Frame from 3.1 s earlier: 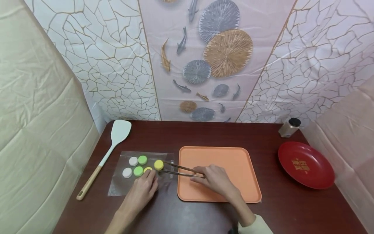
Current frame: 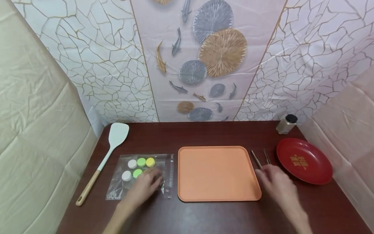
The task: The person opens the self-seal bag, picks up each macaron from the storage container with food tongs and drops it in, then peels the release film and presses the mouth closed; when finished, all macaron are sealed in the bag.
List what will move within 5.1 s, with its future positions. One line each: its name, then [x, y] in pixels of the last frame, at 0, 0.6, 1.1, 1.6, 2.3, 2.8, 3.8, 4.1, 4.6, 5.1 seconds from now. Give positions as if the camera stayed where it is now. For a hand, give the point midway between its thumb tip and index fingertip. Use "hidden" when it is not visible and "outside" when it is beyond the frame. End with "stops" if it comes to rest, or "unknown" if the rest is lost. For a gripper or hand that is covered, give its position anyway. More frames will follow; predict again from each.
metal food tongs: [266, 169] [271, 181] stops
clear self-seal bag of macarons: [141, 175] [141, 175] [142, 174] [145, 175] [154, 176] [154, 168] [153, 163] [154, 162] [154, 162] [156, 165]
yellow macaron: [150, 162] [150, 162] [151, 164] [148, 164] [143, 168] stops
left hand: [166, 175] [170, 152] [169, 155] [160, 152] [146, 149] [140, 147] stops
right hand: [252, 172] [160, 208] [161, 191] [168, 181] [178, 157] [178, 151] [177, 151] [179, 152] [177, 142] [137, 147]

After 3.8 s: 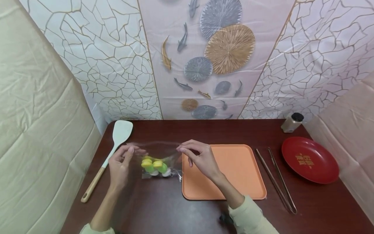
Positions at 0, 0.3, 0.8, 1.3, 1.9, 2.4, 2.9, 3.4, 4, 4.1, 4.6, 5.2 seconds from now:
thin clear release film strip: hidden hidden hidden hidden hidden hidden hidden hidden [143, 141] [147, 138] [169, 133] [191, 131]
right hand: [183, 150] [185, 151] [183, 141] [142, 146] [146, 144] [145, 146] [145, 142] [144, 142] [150, 134] [153, 132] [182, 125] [212, 121]

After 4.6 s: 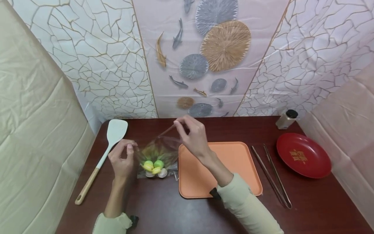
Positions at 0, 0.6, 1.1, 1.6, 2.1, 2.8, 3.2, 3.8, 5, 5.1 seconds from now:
thin clear release film strip: [165, 132] [188, 130] [203, 129] [211, 131] [264, 165] [262, 162] [255, 160] [257, 167] [259, 160] hidden
right hand: [179, 123] [208, 119] [230, 117] [244, 118] [277, 158] [265, 151] [254, 147] [256, 164] [259, 154] [247, 151]

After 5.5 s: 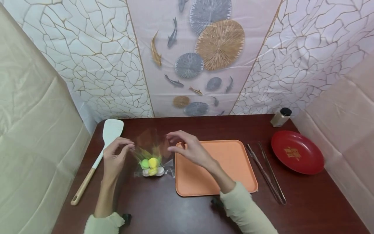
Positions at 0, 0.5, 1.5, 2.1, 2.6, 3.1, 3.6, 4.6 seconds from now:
left hand: [138, 143] [133, 144] [133, 145] [140, 145] [144, 147] [145, 149] [144, 149] [139, 155]
right hand: [174, 143] [173, 141] [175, 138] [175, 139] [170, 139] [151, 151] [165, 148] [176, 153]

